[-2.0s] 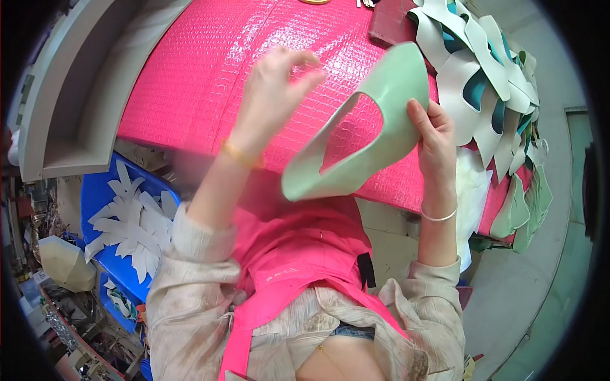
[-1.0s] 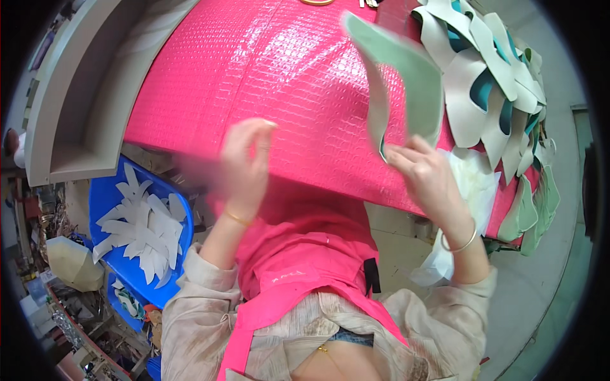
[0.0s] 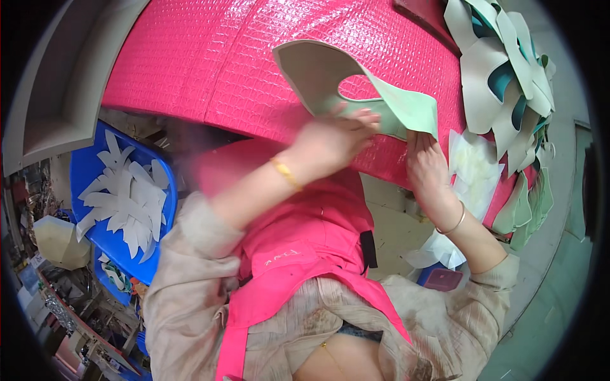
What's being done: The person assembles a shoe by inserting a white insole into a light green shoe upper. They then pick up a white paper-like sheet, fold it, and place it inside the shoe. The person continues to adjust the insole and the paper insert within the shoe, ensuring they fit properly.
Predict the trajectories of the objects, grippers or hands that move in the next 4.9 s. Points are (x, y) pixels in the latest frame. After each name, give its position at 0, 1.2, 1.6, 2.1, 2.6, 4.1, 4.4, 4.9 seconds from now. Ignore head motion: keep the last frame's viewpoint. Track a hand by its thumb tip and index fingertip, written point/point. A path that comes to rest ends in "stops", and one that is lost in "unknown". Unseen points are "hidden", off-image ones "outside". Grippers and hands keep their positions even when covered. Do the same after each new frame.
light green shoe upper with white and teal lining: hidden hidden hidden hidden hidden (357, 99) (383, 84) (393, 125)
pile of white shoe uppers with teal lining: (503, 76) (503, 76) (506, 57) (488, 56) (504, 62) (529, 54) stops
left hand: (362, 144)/(376, 126) (390, 114)/(410, 98) (470, 35)/(489, 23) (458, 12)/(447, 5) (486, 56)/(512, 63) (376, 57)/(381, 50) (360, 55)/(380, 33) (322, 116)/(328, 80)
right hand: (415, 154)/(417, 123) (544, 122)/(546, 113) (501, 14)/(509, 18) unknown

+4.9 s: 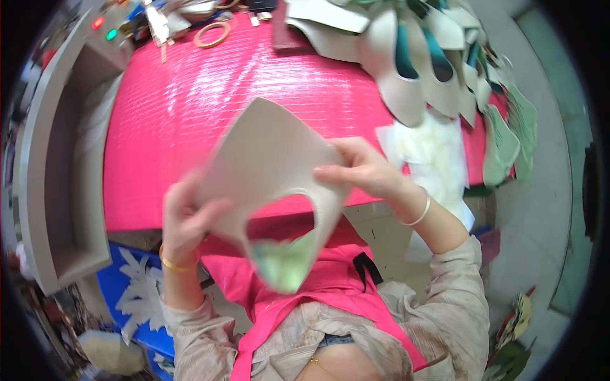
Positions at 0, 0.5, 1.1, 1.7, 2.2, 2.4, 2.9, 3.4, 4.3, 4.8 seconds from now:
light green shoe upper with white and teal lining: (274, 181) (223, 147) stops
pile of white shoe uppers with teal lining: (410, 48) (410, 48) (413, 60) (421, 73) stops
left hand: (227, 201)/(223, 172) (240, 77)/(247, 53) (365, 77)/(373, 64) (400, 159)/(414, 152) (435, 145)/(446, 127) (436, 148)/(443, 125) (438, 155)/(443, 124) (407, 129)/(419, 115) (428, 161)/(432, 131) (430, 164)/(432, 136)
right hand: (319, 176)/(301, 159) (466, 151)/(461, 147) (451, 85)/(447, 80) (465, 121)/(464, 113) (458, 136)/(461, 133) (461, 139)/(464, 138) (458, 135)/(459, 133) (448, 147)/(447, 143) (496, 159)/(497, 157) (448, 160)/(449, 154)

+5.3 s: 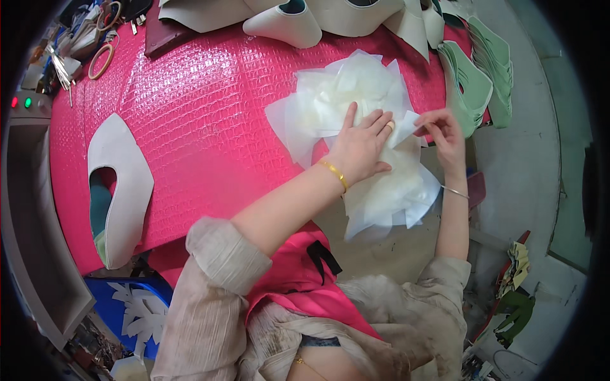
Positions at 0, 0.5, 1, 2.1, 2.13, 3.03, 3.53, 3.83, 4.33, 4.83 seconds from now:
light green shoe upper with white and teal lining: (127, 181) (127, 181) (127, 181) (207, 224) (198, 226) (210, 231) (209, 231) (223, 230) (204, 237) (127, 185)
white triangular toe sheet: (404, 129) (449, 206) (257, 271) (258, 268) (244, 252) (179, 211) (181, 207) (187, 204) (175, 209) (96, 161)
left hand: (385, 164)/(391, 126) (397, 101)/(391, 94) (248, 247)/(238, 235) (161, 235)/(146, 210) (165, 231)/(148, 209) (156, 229)/(165, 238) (161, 231)/(165, 236) (173, 223)/(157, 203) (163, 241)/(143, 217) (78, 222)/(73, 208)
right hand: (426, 123)/(426, 121) (488, 248)/(488, 235) (307, 244)/(280, 143) (255, 244)/(248, 232) (243, 236)/(236, 225) (180, 188)/(190, 188) (181, 186)/(194, 187) (184, 189)/(196, 179) (223, 233)/(200, 207) (117, 159)/(98, 158)

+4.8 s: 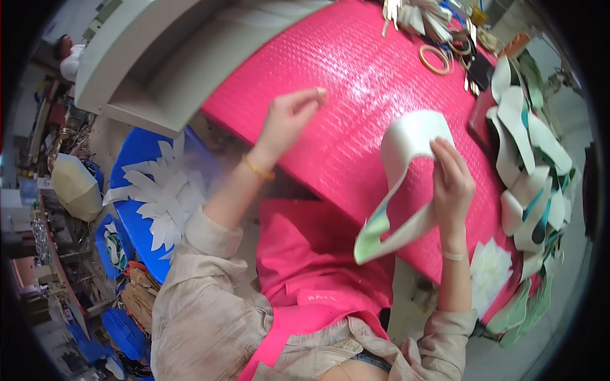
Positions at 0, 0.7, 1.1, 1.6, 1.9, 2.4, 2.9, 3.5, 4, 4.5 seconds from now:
light green shoe upper with white and teal lining: (405, 171) (396, 126) (396, 126) (396, 126) (396, 126) (396, 126) (394, 144) (435, 150) (435, 129) (442, 137)
white triangular toe sheet: (417, 131) (394, 92) (394, 92) (394, 92) (394, 92) (394, 92) (401, 96) hidden hidden hidden
long curved white sheet: hidden (245, 19) (260, 21) (243, 16) (244, 9) (260, 49) (488, 237) (505, 229) (505, 170) (500, 177)
left hand: (313, 104)/(322, 89) (269, 23)/(266, 25) (265, 9)/(263, 10) (264, 22)/(261, 21) (238, 7)/(237, 7) outside (357, 168)/(377, 131) (442, 190)/(438, 182) (466, 176)/(476, 178) (476, 179)/(476, 195)
right hand: (436, 164)/(433, 144) (438, 135)/(431, 122) (430, 142)/(423, 128) (434, 158)/(429, 144) (427, 148)/(420, 135) (295, 110)/(286, 41) (483, 246)/(492, 220) (507, 233)/(520, 213) (500, 178)/(533, 150) (492, 183)/(528, 158)

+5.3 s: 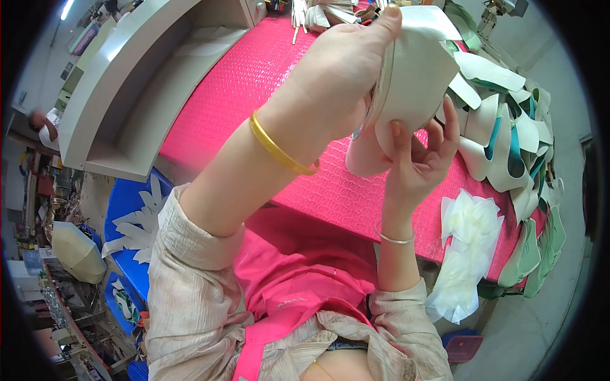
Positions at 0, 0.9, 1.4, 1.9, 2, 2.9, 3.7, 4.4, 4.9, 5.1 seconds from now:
light green shoe upper with white and teal lining: (386, 114) (356, 121) (342, 128) (341, 132) (345, 135) (355, 131) (340, 118) (324, 125) (354, 121) (343, 128)
white triangular toe sheet: hidden (325, 88) (328, 93) (329, 87) (326, 92) hidden hidden (275, 105) hidden hidden
long curved white sheet: (417, 76) (378, 183) (363, 162) (344, 170) (344, 178) (341, 149) (325, 134) (346, 144) (356, 139) (337, 123)
left hand: (396, 13)/(410, 44) (354, 172)/(358, 158) (343, 193)/(347, 183) (347, 175)/(341, 135) (344, 181)/(336, 137) (328, 127)/(337, 130) (301, 98)/(318, 109) (363, 190)/(360, 180) (340, 169)/(349, 157) (322, 155)/(326, 139)
right hand: (393, 123)/(441, 100) (393, 185)/(401, 175) (369, 123)/(372, 118) (367, 120)/(380, 117) (387, 105)/(397, 108) (390, 114)/(358, 110) (334, 159)/(327, 157) (389, 120)/(370, 153) (364, 169)/(350, 136) (337, 150)/(335, 131)

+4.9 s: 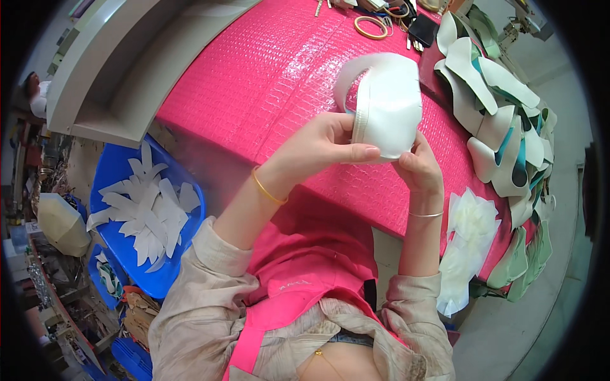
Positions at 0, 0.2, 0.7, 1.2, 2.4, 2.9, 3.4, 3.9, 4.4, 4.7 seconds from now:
light green shoe upper with white and teal lining: (383, 103) (369, 108) (310, 86) (326, 106) (371, 88) (367, 95) (359, 120) (356, 123) (360, 112) (360, 109)
long curved white sheet: (393, 122) (374, 103) (278, 79) hidden hidden hidden hidden hidden hidden hidden
left hand: (378, 151)/(384, 140) (357, 134)/(359, 117) (302, 93)/(257, 76) (240, 74)/(305, 51) (354, 126)/(379, 114) (346, 128)/(376, 111) (317, 136)/(334, 131) (360, 158)/(366, 141) (366, 139)/(367, 132) (354, 144)/(357, 137)
right hand: (398, 154)/(382, 118) (370, 130)/(366, 110) (315, 132)/(313, 106) (365, 83)/(354, 109) (399, 40)/(401, 62) (384, 29)/(389, 47) (401, 107)/(425, 101) (390, 152)/(379, 128) (410, 141)/(409, 138) (395, 145)/(392, 138)

